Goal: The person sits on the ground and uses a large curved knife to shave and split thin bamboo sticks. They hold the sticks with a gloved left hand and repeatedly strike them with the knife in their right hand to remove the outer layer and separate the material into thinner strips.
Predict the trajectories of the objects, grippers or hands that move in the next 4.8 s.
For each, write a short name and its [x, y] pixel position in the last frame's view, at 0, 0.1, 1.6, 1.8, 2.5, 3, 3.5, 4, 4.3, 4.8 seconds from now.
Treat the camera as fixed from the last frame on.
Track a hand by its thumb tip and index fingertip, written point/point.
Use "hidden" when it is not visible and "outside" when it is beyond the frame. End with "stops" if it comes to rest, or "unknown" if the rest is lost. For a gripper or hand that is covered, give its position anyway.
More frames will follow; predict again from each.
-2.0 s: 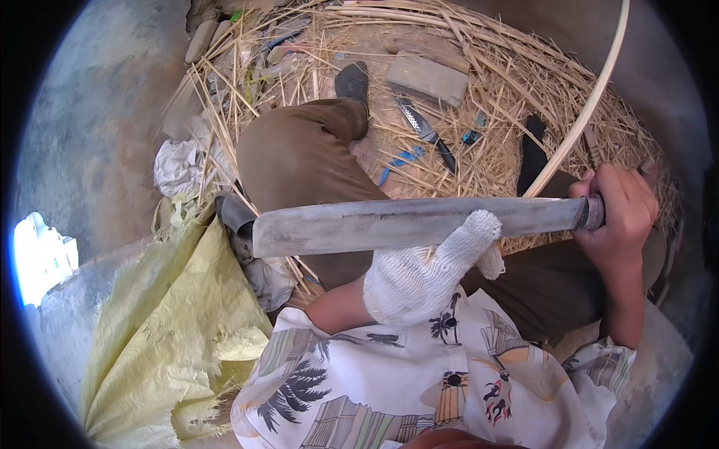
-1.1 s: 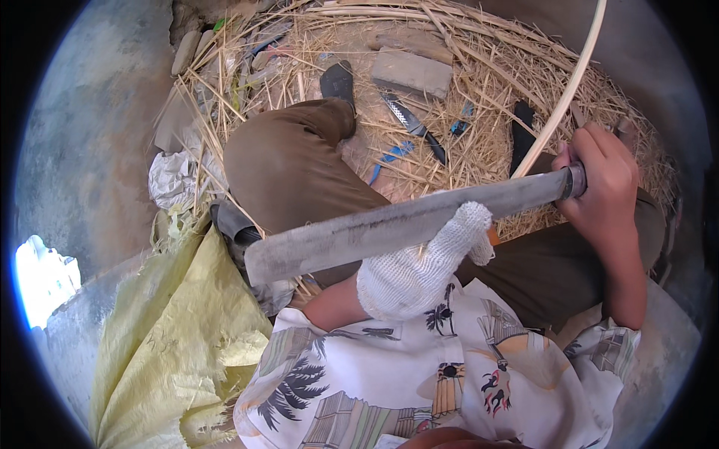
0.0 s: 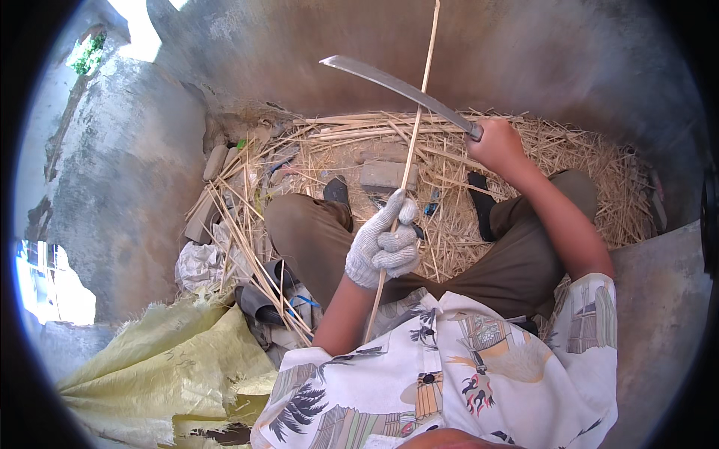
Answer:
large curved knife: [413, 94] [397, 134] [534, 49] [590, 75] [405, 117] [413, 104] [407, 113] [405, 136] [423, 96] [432, 84]
long thin bamboo strip: [410, 157] [413, 159] [464, 178] [487, 181] [435, 165] [432, 162] [431, 168] [434, 168] [436, 165] [440, 160]
left hand: [392, 197]/[402, 215] [396, 199]/[404, 224] [440, 254]/[450, 269] [426, 301]/[426, 308] [415, 286]/[414, 266] [408, 285]/[412, 266] stops
right hand: [469, 138]/[480, 140] [466, 148]/[471, 144] [502, 78]/[493, 86] [546, 69]/[537, 74] [467, 144]/[478, 138] [475, 140]/[483, 132] [476, 139]/[482, 131] [477, 153]/[482, 146] [488, 125]/[494, 119] [489, 116]/[498, 110]

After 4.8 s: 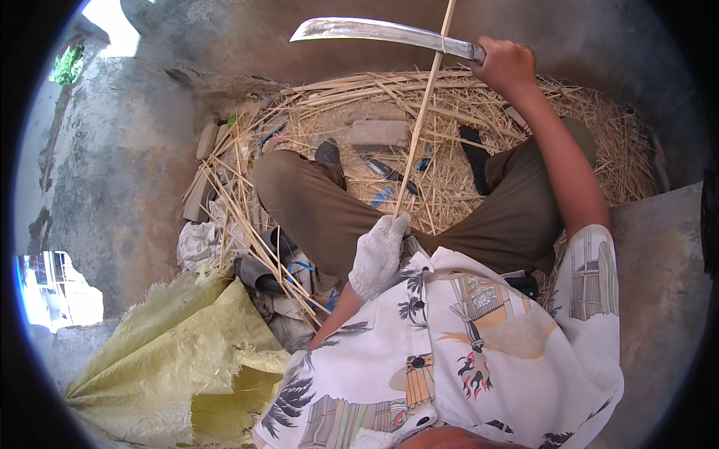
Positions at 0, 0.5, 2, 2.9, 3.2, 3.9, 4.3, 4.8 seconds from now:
large curved knife: [410, 36] outside [388, 38] [378, 57] [361, 145] outside outside [422, 41]
long thin bamboo strip: [424, 109] [421, 115] [380, 114] [375, 117] [378, 112] [412, 117] [420, 117] [413, 97]
left hand: [400, 239]/[404, 221] [401, 250]/[400, 226] [384, 268]/[375, 249] [383, 274]/[373, 251] [381, 273]/[372, 250] [385, 276]/[377, 254] [378, 280]/[378, 265] [382, 275]/[378, 255]
right hand: [473, 64]/[481, 57] [498, 36]/[507, 34] [454, 83]/[462, 75] [454, 80]/[460, 72] [435, 106]/[443, 98] [482, 6]/[491, 6] [505, 25]/[513, 22] [495, 65]/[500, 61]

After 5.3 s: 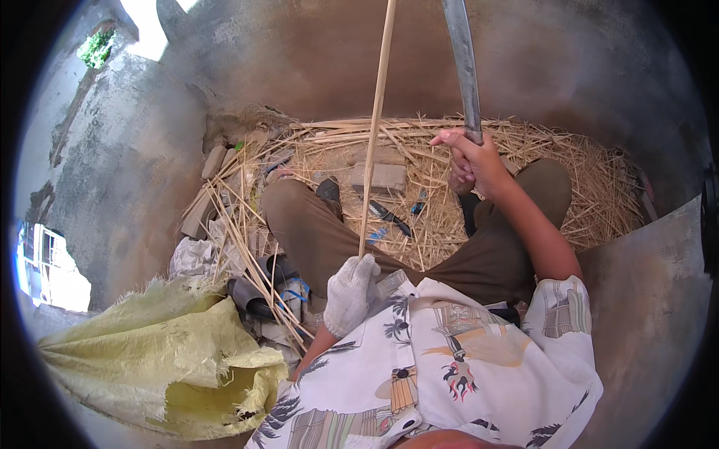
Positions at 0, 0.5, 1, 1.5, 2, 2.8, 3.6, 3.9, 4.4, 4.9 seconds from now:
large curved knife: [465, 62] [422, 107] [449, 92] [475, 82] [539, 68] [532, 68] [399, 140] [400, 136] [394, 126] [387, 135]
long thin bamboo strip: [374, 129] [257, 82] [259, 186] [300, 207] [379, 190] [405, 170] [407, 196] [409, 197] [414, 189] [413, 187]
left hand: [375, 274]/[372, 269] [347, 139]/[366, 145] [381, 144]/[407, 145] [403, 145]/[421, 153] [367, 220]/[381, 198] [465, 104]/[457, 103] [431, 164]/[437, 157] [431, 165]/[436, 155] [431, 175]/[434, 160] [427, 170]/[435, 159]
right hand: [445, 134]/[439, 148] [420, 168]/[413, 178] [434, 153]/[426, 163] [451, 132]/[447, 144] [499, 97]/[505, 112] [517, 111]/[524, 131] [463, 148]/[470, 144] [465, 148]/[471, 143] [458, 152]/[465, 148] [457, 155]/[463, 151]

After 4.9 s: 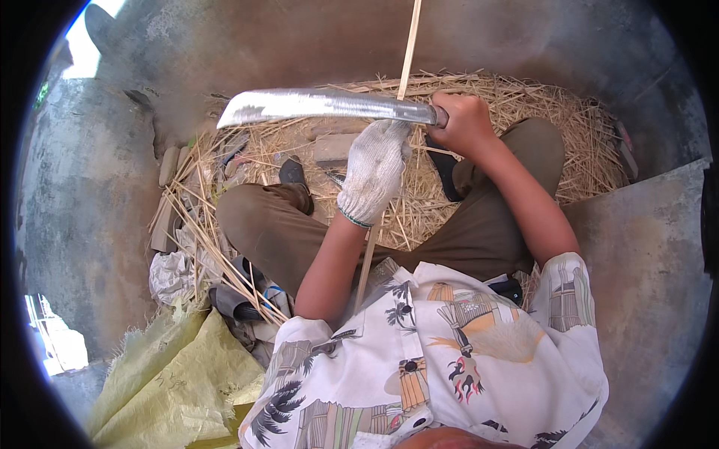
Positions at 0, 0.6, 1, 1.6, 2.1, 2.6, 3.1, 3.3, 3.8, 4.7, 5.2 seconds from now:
large curved knife: [351, 106] [351, 104] [353, 111] [374, 61] [367, 104] [369, 82] [370, 97] [385, 50] [379, 78] [387, 22] [432, 36]
long thin bamboo strip: [389, 163] [394, 163] [392, 159] [402, 159] [399, 160] [399, 156] [403, 156] [407, 151] [404, 136] [406, 127] [432, 141]
left hand: [403, 142]/[411, 127] [414, 130]/[416, 137] [407, 125]/[414, 139] [414, 127]/[418, 145] [411, 127]/[413, 145] [413, 126]/[416, 143] [414, 128]/[418, 148] [415, 133]/[418, 153] [409, 131]/[413, 149] [414, 140]/[415, 159] [429, 181]/[434, 161]
right hand: [433, 120]/[441, 115] [428, 120]/[437, 113] [430, 120]/[438, 113] [440, 107]/[446, 104] [446, 106]/[453, 102] [444, 101]/[451, 99] [446, 101]/[453, 96] [452, 93]/[459, 89] [451, 77]/[455, 72] [459, 54]/[464, 50] [503, 47]/[508, 44]

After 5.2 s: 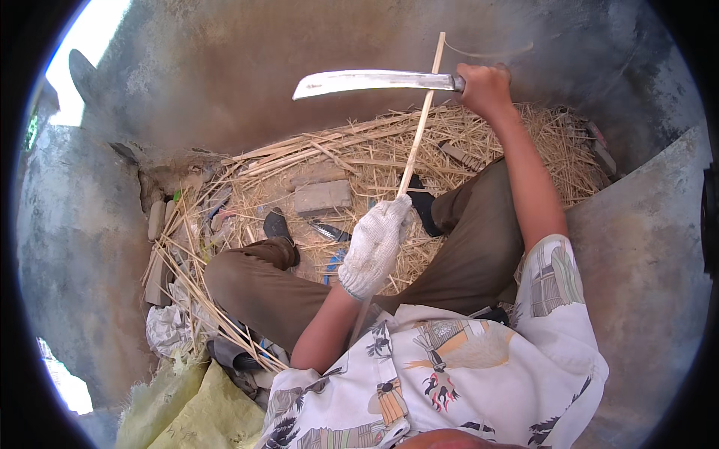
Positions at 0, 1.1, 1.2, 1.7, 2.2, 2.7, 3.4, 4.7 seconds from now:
large curved knife: [393, 80] [356, 72] [351, 75] [340, 115] [348, 121] [341, 141] [355, 81] [405, 30]
long thin bamboo strip: [402, 189] [375, 178] [374, 178] [364, 180] [369, 183] [361, 187] [366, 186] [385, 187]
left hand: [404, 228]/[407, 207] [370, 173]/[390, 188] [370, 174]/[391, 187] [360, 173]/[380, 181] [367, 174]/[385, 185] [358, 176]/[371, 189] [366, 181]/[380, 193] [381, 191]/[386, 221]
right hand: [463, 79]/[468, 74] [417, 104]/[423, 101] [418, 104]/[423, 101] [408, 117]/[410, 108] [417, 121]/[420, 116] [407, 127]/[408, 123] [417, 111]/[417, 107] [434, 75]/[439, 79]

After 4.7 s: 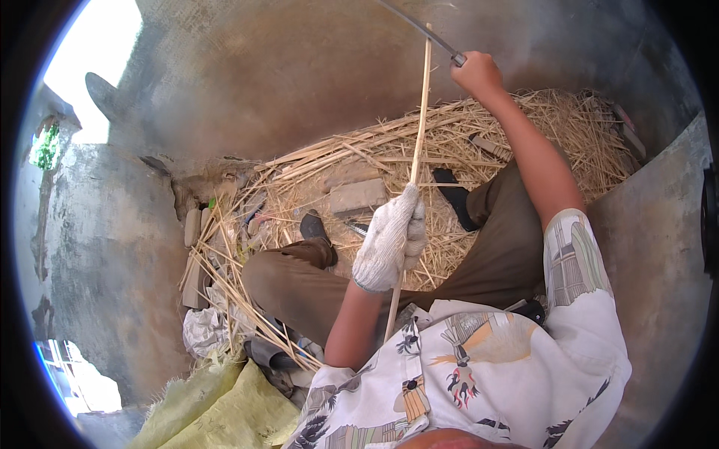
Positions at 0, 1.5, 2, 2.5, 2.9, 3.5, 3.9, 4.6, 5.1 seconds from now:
large curved knife: [418, 26] [400, 33] [412, 20] [474, 17] [472, 12] [357, 112] [354, 99] [363, 91] [359, 86]
long thin bamboo strip: [413, 182] [412, 180] [420, 181] [444, 179] [420, 171] [386, 163] [395, 168] [394, 175] [391, 175]
left hand: [410, 186]/[417, 215] [413, 207]/[412, 189] [422, 208]/[415, 212] [446, 208]/[437, 224] [415, 185]/[424, 211] [379, 168]/[392, 194] [388, 167]/[388, 197] [392, 177]/[400, 201] [389, 177]/[394, 202]
right hand: [452, 67]/[459, 71] [457, 74]/[460, 72] [466, 67]/[470, 67] [484, 57]/[489, 65] [472, 56]/[478, 70] [428, 109]/[432, 103] [426, 100]/[432, 95] [430, 105]/[431, 101] [423, 105]/[429, 103]

